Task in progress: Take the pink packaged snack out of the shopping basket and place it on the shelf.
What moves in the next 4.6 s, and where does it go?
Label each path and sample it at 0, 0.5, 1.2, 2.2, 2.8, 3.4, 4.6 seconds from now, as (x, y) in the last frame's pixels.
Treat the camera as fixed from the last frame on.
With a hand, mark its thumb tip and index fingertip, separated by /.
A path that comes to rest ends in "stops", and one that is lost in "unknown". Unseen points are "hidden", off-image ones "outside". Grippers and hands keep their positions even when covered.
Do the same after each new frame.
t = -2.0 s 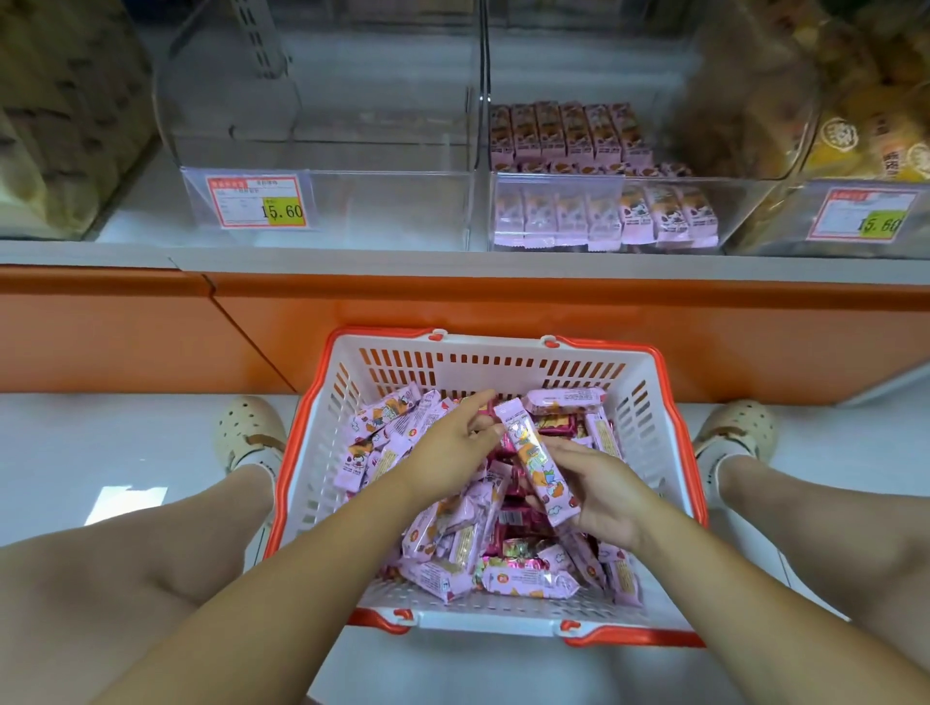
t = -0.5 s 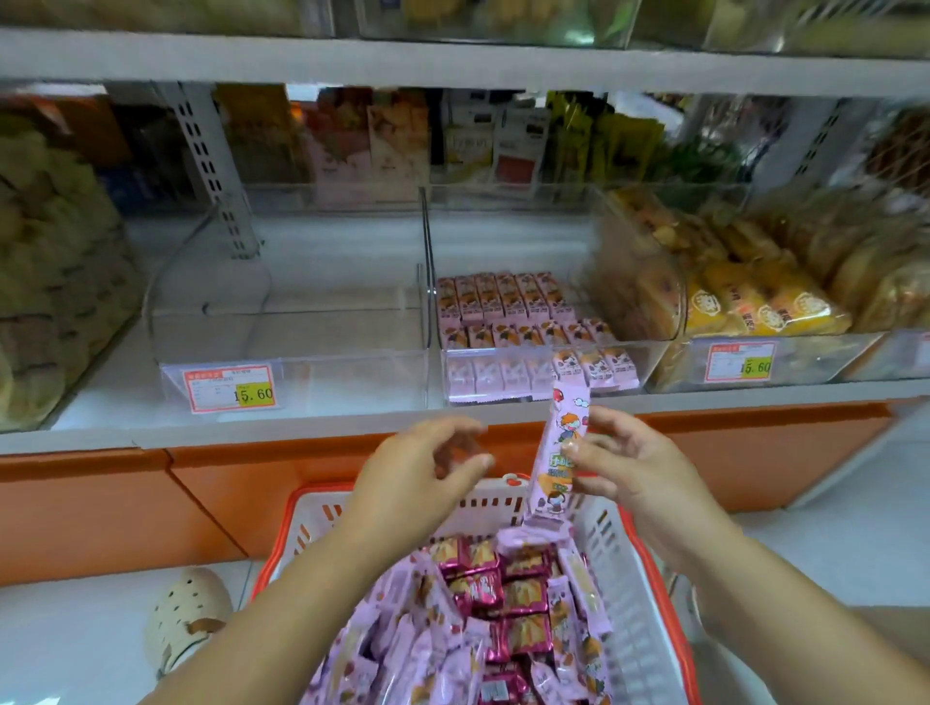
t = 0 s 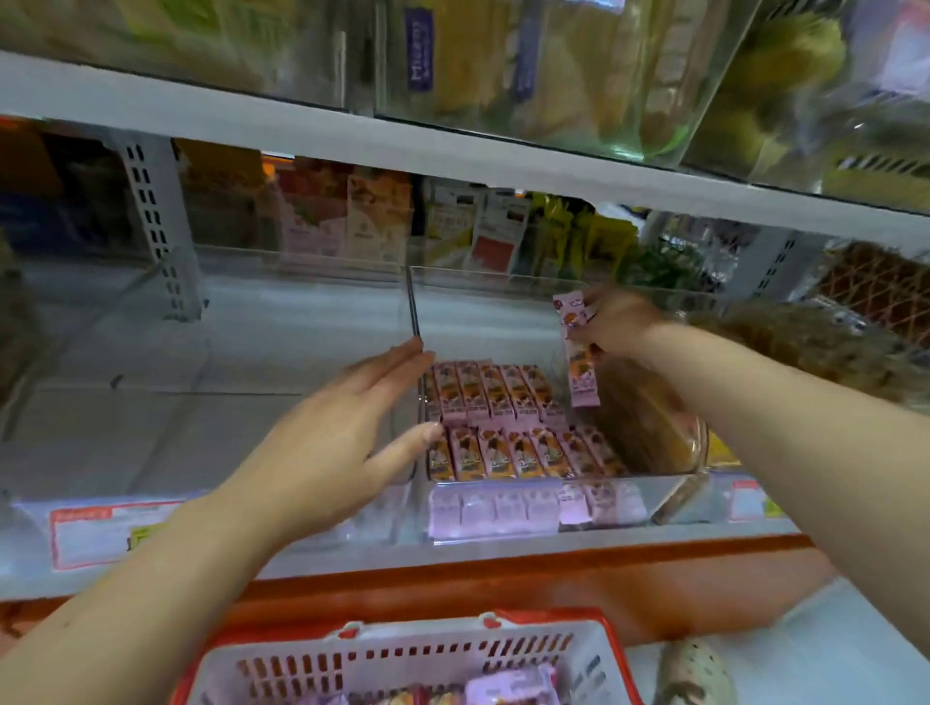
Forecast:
pink snack bar packet: (578, 349) (566, 389) stops
pink snack bar packet: hidden hidden hidden outside outside outside (440, 455)
left hand: (436, 428)/(437, 338) (438, 429)/(442, 333) (468, 586)/(477, 516) outside outside outside (436, 455)/(426, 348)
right hand: (564, 337)/(573, 308) (561, 374)/(570, 371) (605, 475)/(596, 444) outside outside outside (439, 458)/(444, 445)

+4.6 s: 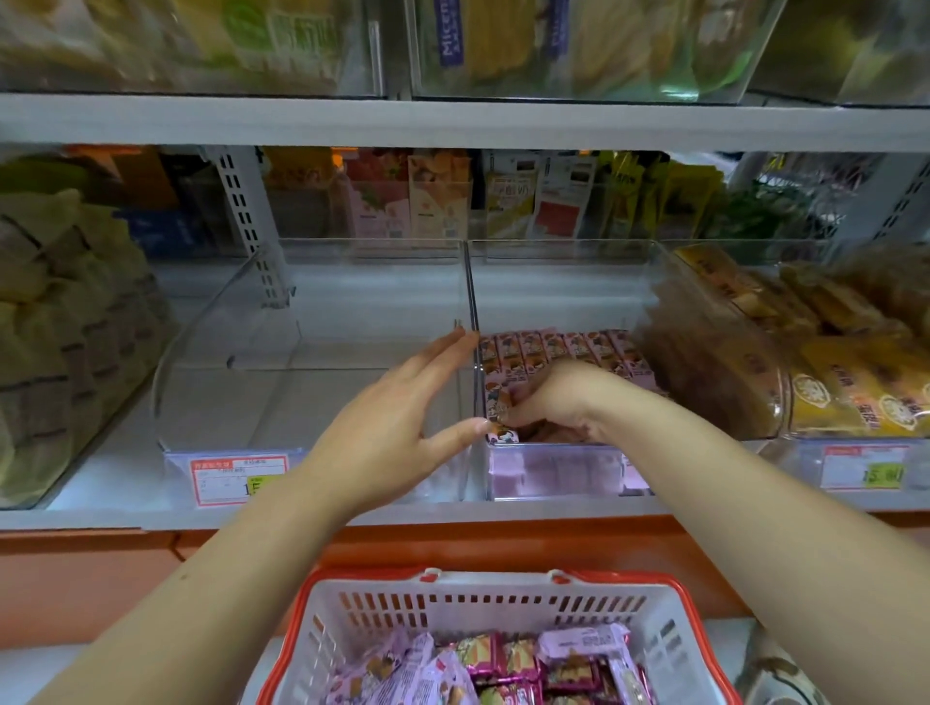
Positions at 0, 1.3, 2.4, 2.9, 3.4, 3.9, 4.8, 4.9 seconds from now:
pink snack bar packet: hidden hidden outside outside (653, 506) (507, 325) (488, 348) (488, 348)
left hand: (492, 419)/(479, 318) outside outside/(520, 666) outside/(551, 685) (545, 460)/(528, 387) (502, 402)/(487, 317) (502, 571)/(510, 510) (495, 660)/(510, 596)
right hand: (501, 424)/(506, 413) outside outside outside (653, 538)/(651, 464) (503, 321)/(513, 311) (666, 456)/(667, 435) (638, 567)/(630, 549)

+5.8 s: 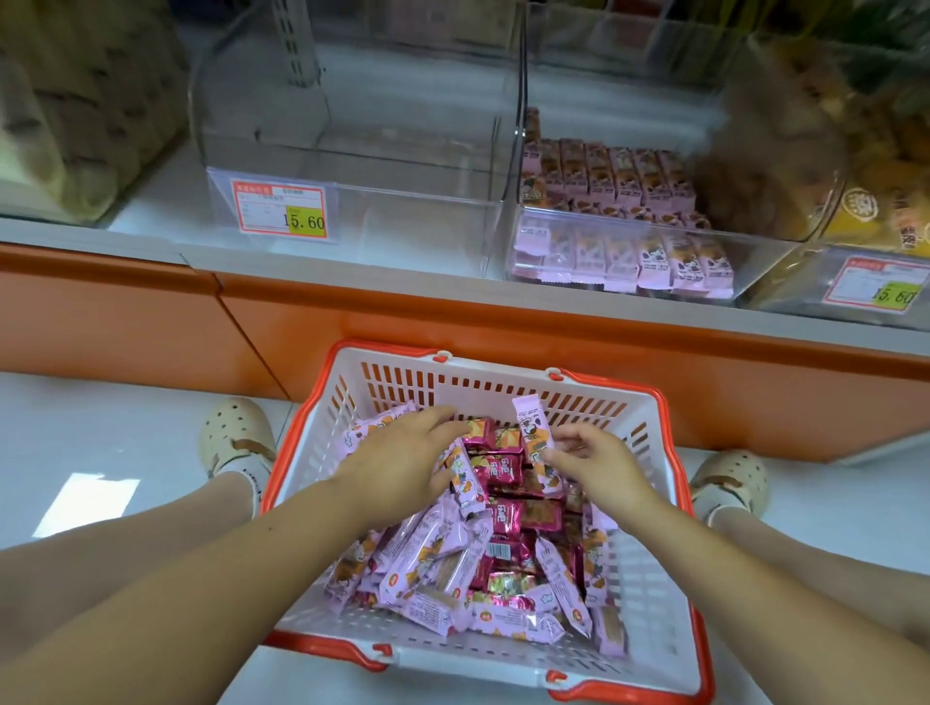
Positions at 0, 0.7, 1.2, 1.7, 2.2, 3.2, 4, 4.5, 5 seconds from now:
pink snack bar packet: (539, 443) (527, 437) (542, 450) (552, 401) (634, 100) (555, 141) stops
pink snack bar packet: (613, 474) (613, 474) (613, 474) (613, 474) (613, 474) (613, 474) (589, 473) (560, 490) (559, 473)
left hand: (462, 461)/(476, 407) (523, 424)/(520, 391) (550, 489)/(544, 471) (567, 455)/(553, 423) (538, 138)/(532, 53) (537, 210)/(538, 159) (450, 516)/(465, 464) (540, 520)/(545, 473) (538, 513)/(539, 465)
right hand: (544, 451)/(547, 435) (541, 489)/(539, 449) (553, 443)/(560, 396) (557, 422)/(567, 363) (632, 98)/(647, 58) (645, 85)/(653, 54) (587, 511)/(577, 496) (579, 454)/(574, 455) (572, 458)/(578, 434)

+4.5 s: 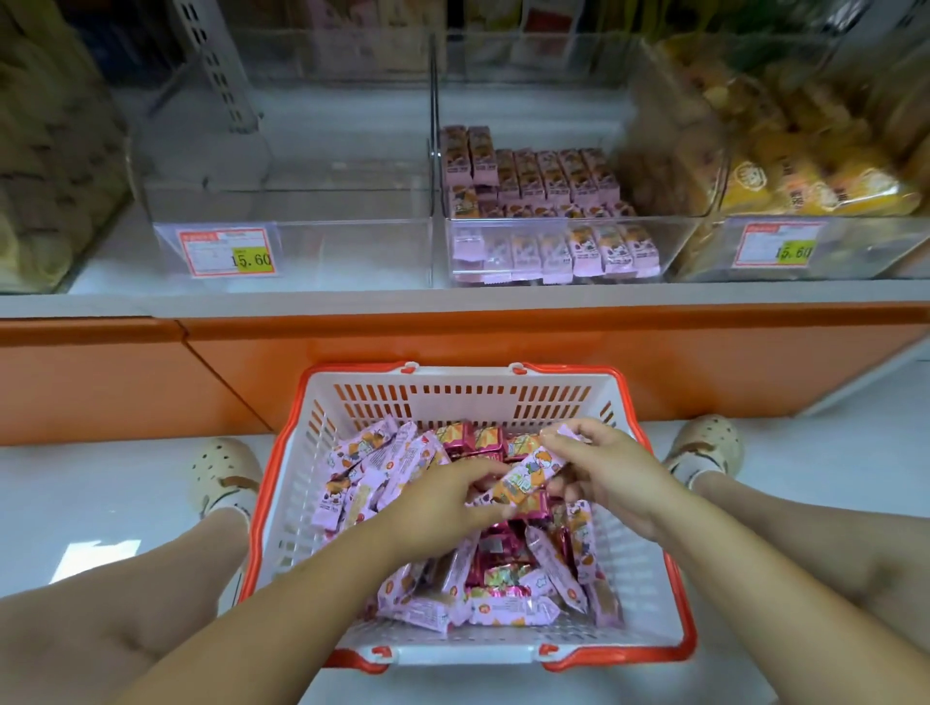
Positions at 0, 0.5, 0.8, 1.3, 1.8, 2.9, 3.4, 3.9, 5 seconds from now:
pink snack bar packet: (526, 474) (524, 459) (522, 426) (576, 164) (493, 212) (495, 221) stops
pink snack bar packet: hidden hidden hidden hidden hidden (439, 472) (473, 479) (517, 454) (543, 288)
left hand: (514, 506)/(516, 462) (511, 499)/(510, 455) (526, 476)/(524, 434) (459, 195)/(444, 118) (449, 173)/(446, 103) (405, 546)/(415, 486) (433, 504)/(435, 457) (499, 489)/(505, 452) (535, 363)/(536, 262)
right hand: (541, 439)/(538, 441) (535, 443)/(540, 420) (523, 455)/(543, 389) (572, 216)/(584, 157) (502, 225)/(510, 217) (443, 511)/(433, 481) (485, 485)/(492, 466) (536, 434)/(538, 401) (535, 333)/(560, 265)

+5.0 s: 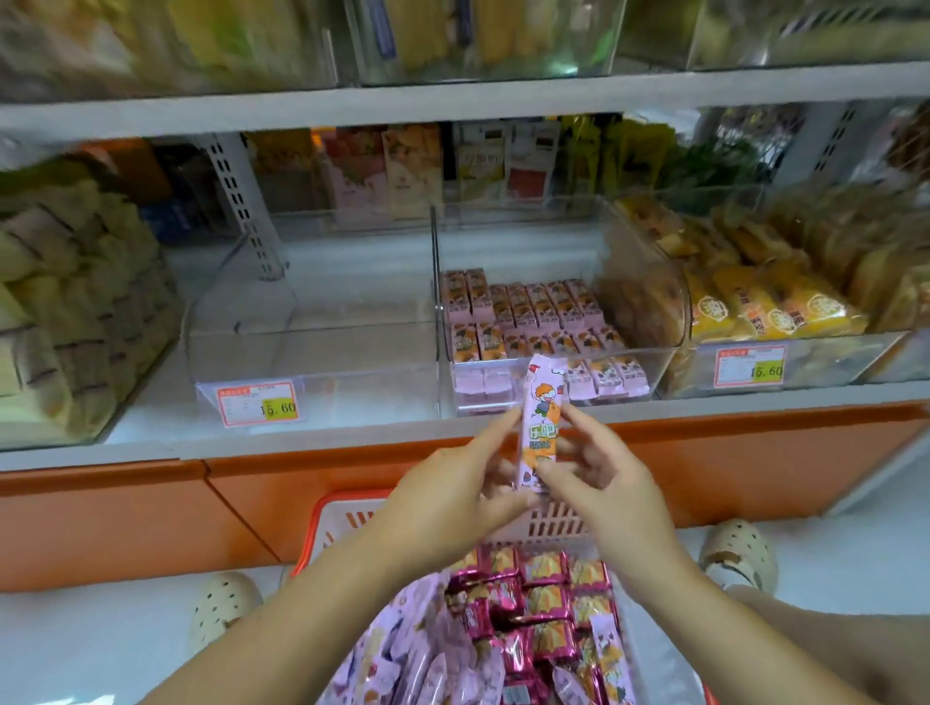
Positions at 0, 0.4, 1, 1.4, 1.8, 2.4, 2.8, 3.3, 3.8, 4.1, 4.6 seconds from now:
pink snack bar packet: (541, 423) (532, 273) (501, 291) stops
pink snack bar packet: hidden hidden hidden hidden outside (486, 619) (525, 597) (520, 599) (523, 579) (542, 442) (526, 333)
left hand: (539, 495)/(532, 399) (452, 323)/(439, 264) (446, 324)/(438, 265) (431, 553)/(445, 510) outside/(417, 631) (481, 656)/(479, 606) (510, 639)/(511, 586) (493, 573)/(477, 537) (502, 568)/(485, 514) (484, 414)/(484, 355) (447, 336)/(435, 278)
right hand: (537, 465)/(553, 402) (520, 278)/(530, 248) (502, 273)/(515, 276) (516, 439)/(501, 423) (450, 698)/(424, 633) (497, 588)/(501, 582) (543, 573)/(535, 561) (533, 628)/(520, 575) (536, 614)/(523, 556) (554, 466)/(552, 399) (525, 348)/(536, 319)

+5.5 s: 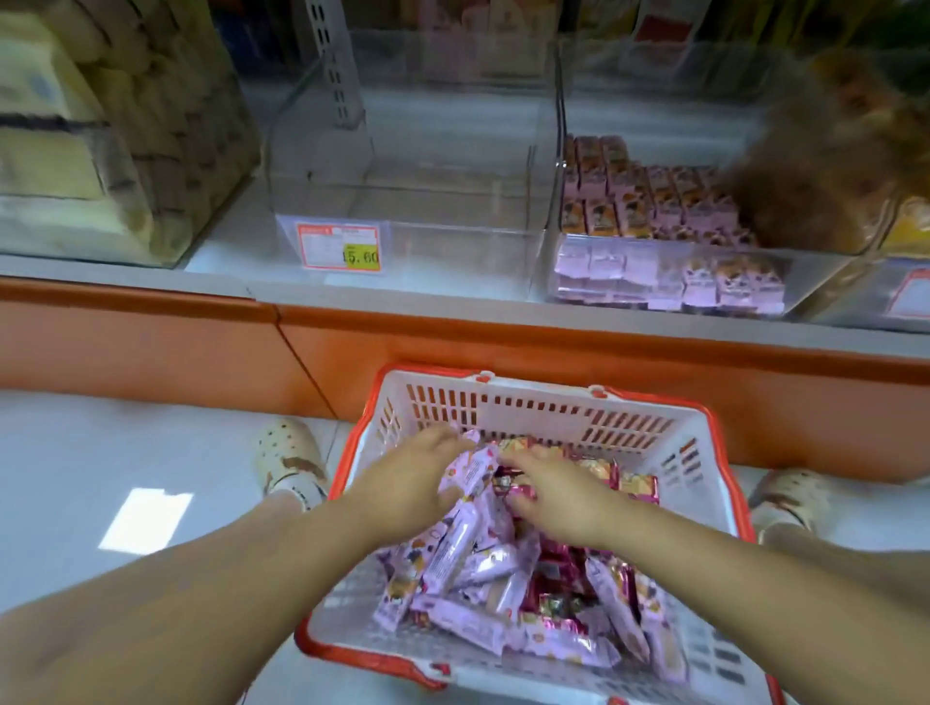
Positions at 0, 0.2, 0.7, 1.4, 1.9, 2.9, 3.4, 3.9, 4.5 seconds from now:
pink snack bar packet: hidden hidden hidden (500, 549) (563, 528) (584, 479) (729, 274) (663, 157) (646, 168)
left hand: (457, 488)/(470, 439) (426, 548)/(438, 492) (451, 536)/(469, 497) (491, 544)/(493, 511) (545, 500)/(545, 448) (582, 526)/(571, 492) (630, 267)/(620, 192) (579, 166)/(589, 86) (532, 256)/(536, 208)
right hand: (508, 497)/(493, 453) (485, 538)/(469, 479) (498, 547)/(501, 546) (504, 574)/(506, 502) (568, 530)/(550, 503) (583, 496)/(612, 440) (732, 275)/(758, 225) (661, 149)/(664, 156) (698, 94)/(698, 68)

